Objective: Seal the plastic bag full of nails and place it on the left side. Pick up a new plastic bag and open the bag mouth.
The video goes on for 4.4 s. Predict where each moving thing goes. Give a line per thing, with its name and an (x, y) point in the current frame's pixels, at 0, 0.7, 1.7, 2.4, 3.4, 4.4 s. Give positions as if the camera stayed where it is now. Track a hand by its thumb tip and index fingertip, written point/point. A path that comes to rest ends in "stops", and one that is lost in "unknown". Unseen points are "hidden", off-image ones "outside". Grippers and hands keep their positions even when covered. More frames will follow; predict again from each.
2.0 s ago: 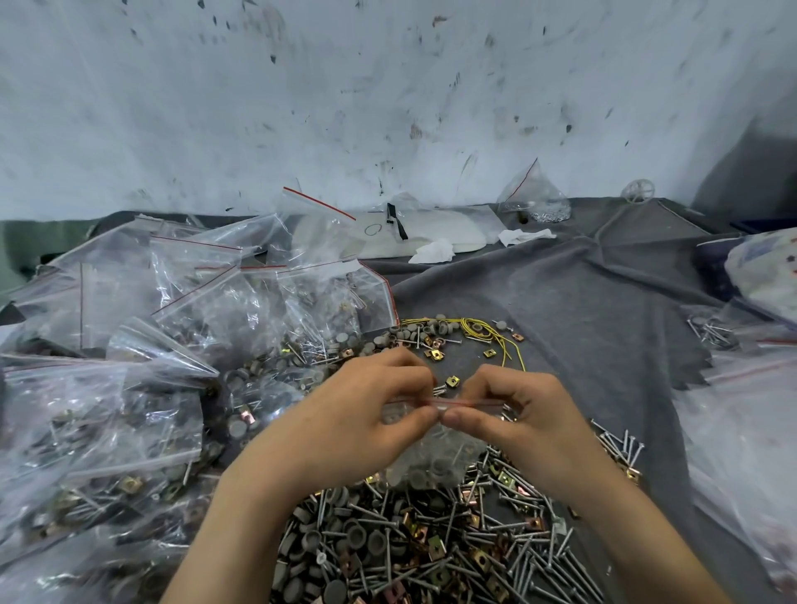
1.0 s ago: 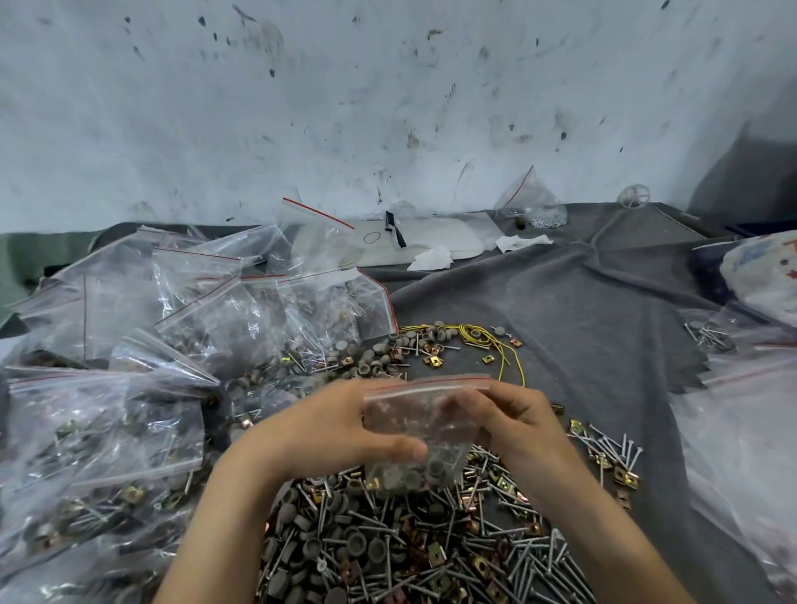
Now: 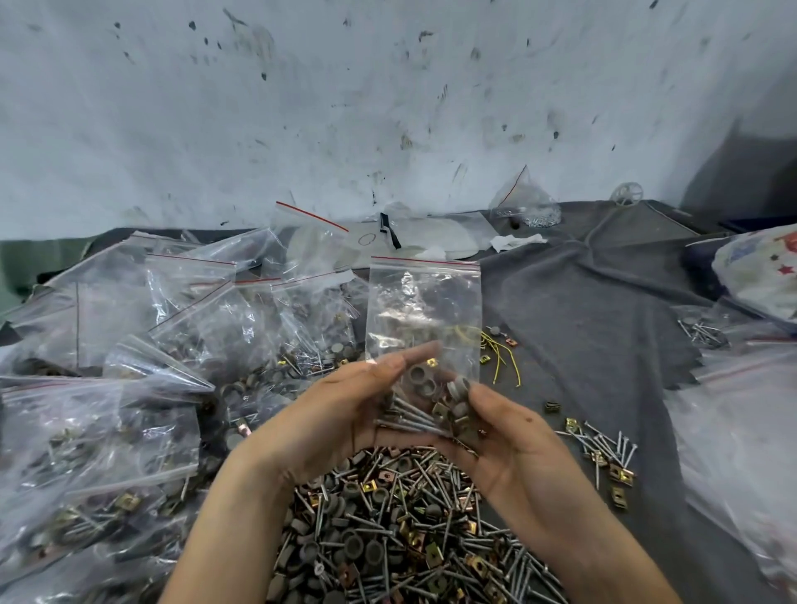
zip bag filled with nails and grey caps: (423, 351) (263, 433) stops
clear zip bag with red strip: hidden hidden (671, 374) (497, 498) (485, 478) (411, 387)
left hand: (409, 359)/(442, 347) (221, 308)/(190, 283) (411, 361)/(428, 331) (470, 422)/(482, 417) (480, 436)/(476, 432) (402, 385)/(402, 385)
right hand: (467, 394)/(429, 382) (505, 420)/(494, 409) (685, 385)/(677, 352) (488, 430)/(487, 391) (506, 415)/(502, 431) (459, 485)/(460, 474)

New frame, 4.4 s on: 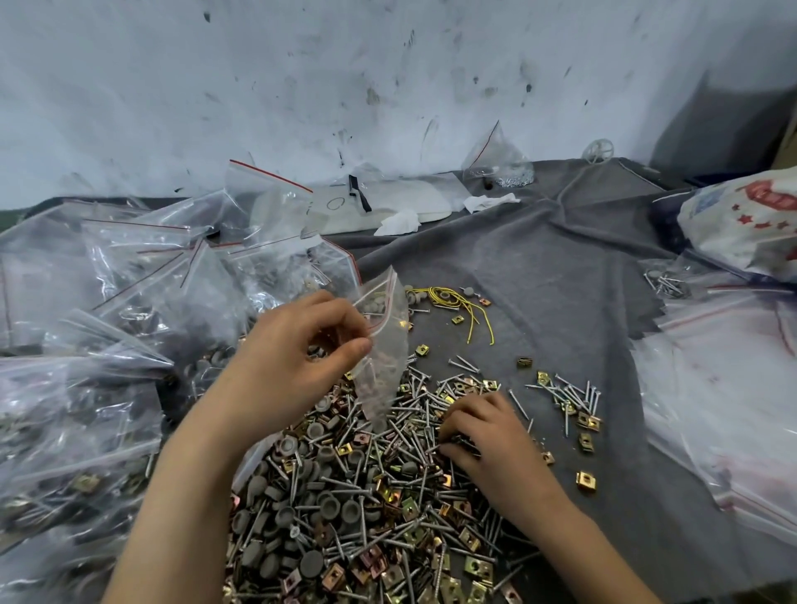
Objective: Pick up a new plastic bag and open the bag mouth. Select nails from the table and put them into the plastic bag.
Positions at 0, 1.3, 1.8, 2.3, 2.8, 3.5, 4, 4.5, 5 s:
clear zip bag with red strip: (380, 346) (419, 344) (425, 349) (416, 377) (425, 384) (414, 374) (428, 372) (431, 370) (413, 362)
steel nail: hidden hidden (495, 307) (449, 337) hidden hidden hidden hidden hidden
left hand: (371, 345)/(371, 345) (412, 341)/(404, 339) (409, 346)/(405, 353) (394, 356)/(401, 373) (393, 354)/(401, 371) (380, 342)/(393, 357) (395, 348)/(407, 365) (399, 348)/(412, 365) (381, 340)/(393, 353)
right hand: (435, 441)/(435, 431) (446, 438)/(440, 427) (499, 336)/(493, 307) (454, 336)/(444, 341) (506, 287)/(488, 284) (470, 432)/(464, 416) (502, 262)/(515, 248) (508, 253)/(495, 258) (418, 445)/(420, 420)

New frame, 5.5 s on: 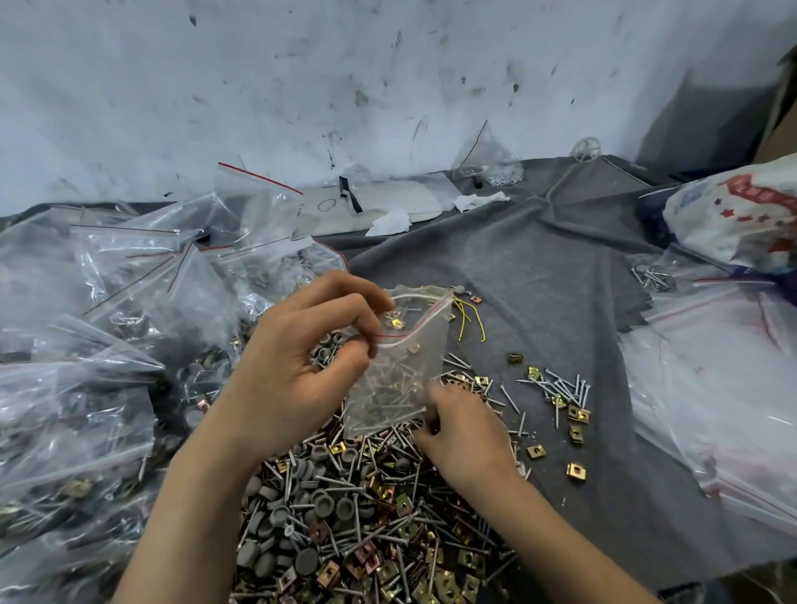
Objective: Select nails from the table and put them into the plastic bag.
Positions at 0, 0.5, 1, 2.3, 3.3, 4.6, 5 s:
left hand: (367, 334)/(378, 345) (361, 332)/(373, 342) (358, 331)/(373, 344) (371, 335)/(380, 351) (381, 345)/(389, 357) (362, 331)/(376, 346) (364, 331)/(377, 347)
right hand: (418, 419)/(419, 406) (426, 400)/(419, 393) (439, 362)/(434, 364) (448, 387)/(440, 384) (411, 275)/(391, 251) (410, 401)/(416, 392) (445, 262)/(450, 265)

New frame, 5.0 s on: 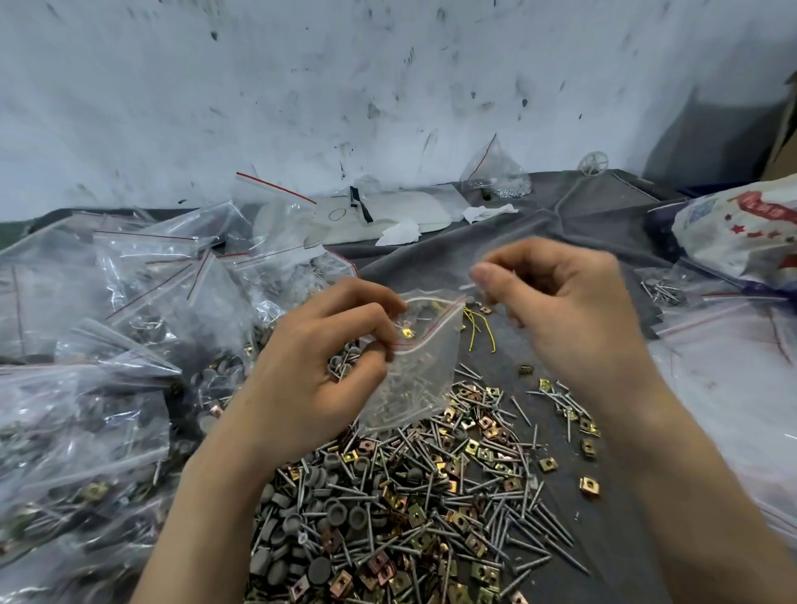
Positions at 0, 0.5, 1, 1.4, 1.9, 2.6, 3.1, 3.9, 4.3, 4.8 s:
clear zip bag with red strip: (413, 361) (430, 380) (425, 372) (415, 366) (424, 356) (413, 362) (413, 362) (424, 366) stops
left hand: (385, 340)/(397, 356) (408, 356)/(417, 367) (395, 342)/(403, 354) (390, 339)/(391, 352) (414, 342)/(401, 349) (411, 341)/(400, 349) (406, 335)/(398, 342) (417, 343)/(407, 352) stops
right hand: (464, 273)/(470, 277) (421, 289)/(436, 277) (474, 413)/(471, 405) (470, 417)/(478, 414) (487, 350)/(485, 339) (481, 278)/(474, 267) (486, 402)/(494, 393) (462, 393)/(460, 366) (454, 403)/(446, 382) (454, 409)/(444, 394)

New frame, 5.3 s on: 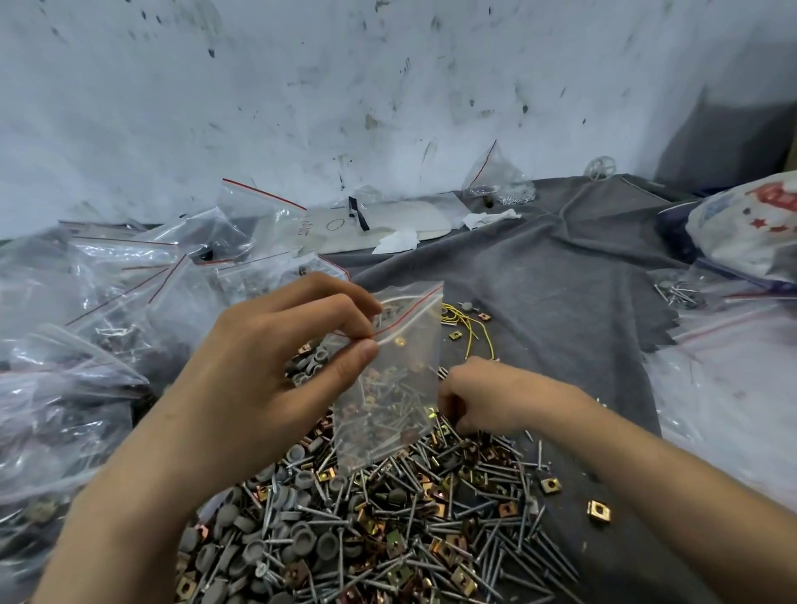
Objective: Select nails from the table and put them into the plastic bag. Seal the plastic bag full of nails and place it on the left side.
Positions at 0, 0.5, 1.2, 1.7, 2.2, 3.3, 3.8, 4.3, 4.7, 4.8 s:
clear zip bag with red strip: (389, 374) (387, 385) (391, 392) (393, 393) (395, 390) (376, 363) (418, 377) (411, 382) (406, 359) (404, 360)
brass clip nut: hidden hidden hidden hidden hidden (439, 311) (422, 321) (422, 315) (417, 339) (419, 343)
brass clip nut: hidden hidden hidden hidden hidden (427, 312) (417, 321) (417, 315) (412, 339) (413, 343)
left hand: (383, 341)/(377, 356) (388, 352)/(382, 363) (391, 354)/(387, 365) (393, 355)/(389, 366) (395, 354)/(391, 367) (416, 356)/(412, 306) (436, 340)/(423, 312) (435, 336)/(421, 296) (424, 354)/(419, 324) (421, 360)/(421, 330)
right hand: (457, 423)/(443, 414) (456, 444)/(450, 411) (445, 435)/(429, 419) (440, 432)/(430, 415) (402, 302)/(411, 298) (443, 323)/(438, 308) (438, 333)/(416, 312) (420, 326)/(407, 307) (422, 342)/(413, 334) (424, 345)/(412, 328)

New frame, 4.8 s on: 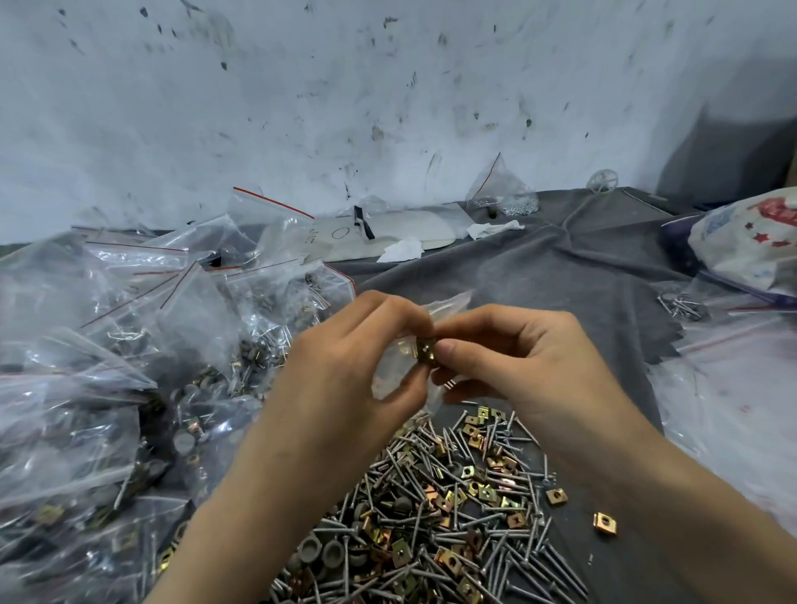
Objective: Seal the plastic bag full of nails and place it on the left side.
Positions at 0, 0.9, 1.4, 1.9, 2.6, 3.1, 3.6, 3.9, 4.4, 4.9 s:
clear zip bag with red strip: (413, 367) (415, 439) (427, 424) (419, 434) (425, 444) (419, 419) (372, 374) (375, 395) (393, 418) (409, 425)
brass clip nut: (428, 351) (442, 372) (458, 365) (433, 365) (431, 351) (449, 348) (500, 293) (445, 303) (425, 365) (415, 477)
brass clip nut: (423, 351) (434, 373) (450, 365) (428, 369) (428, 351) (436, 348) (353, 299) (399, 333) (407, 327) (401, 345)
left hand: (431, 367)/(431, 338) (444, 396)/(442, 362) (470, 379)/(463, 362) (434, 344)/(438, 357) (436, 330)/(430, 355) (447, 367)/(455, 341) (361, 296)/(358, 308) (393, 316)/(391, 326) (405, 326)/(398, 331) (396, 321)/(384, 339)
right hand: (433, 353)/(422, 336) (448, 384)/(446, 365) (465, 375)/(457, 359) (432, 370)/(430, 335) (419, 359)/(432, 336) (455, 375)/(453, 358) (489, 306)/(500, 298) (435, 309)/(444, 293) (418, 375)/(405, 358) (422, 382)/(428, 357)

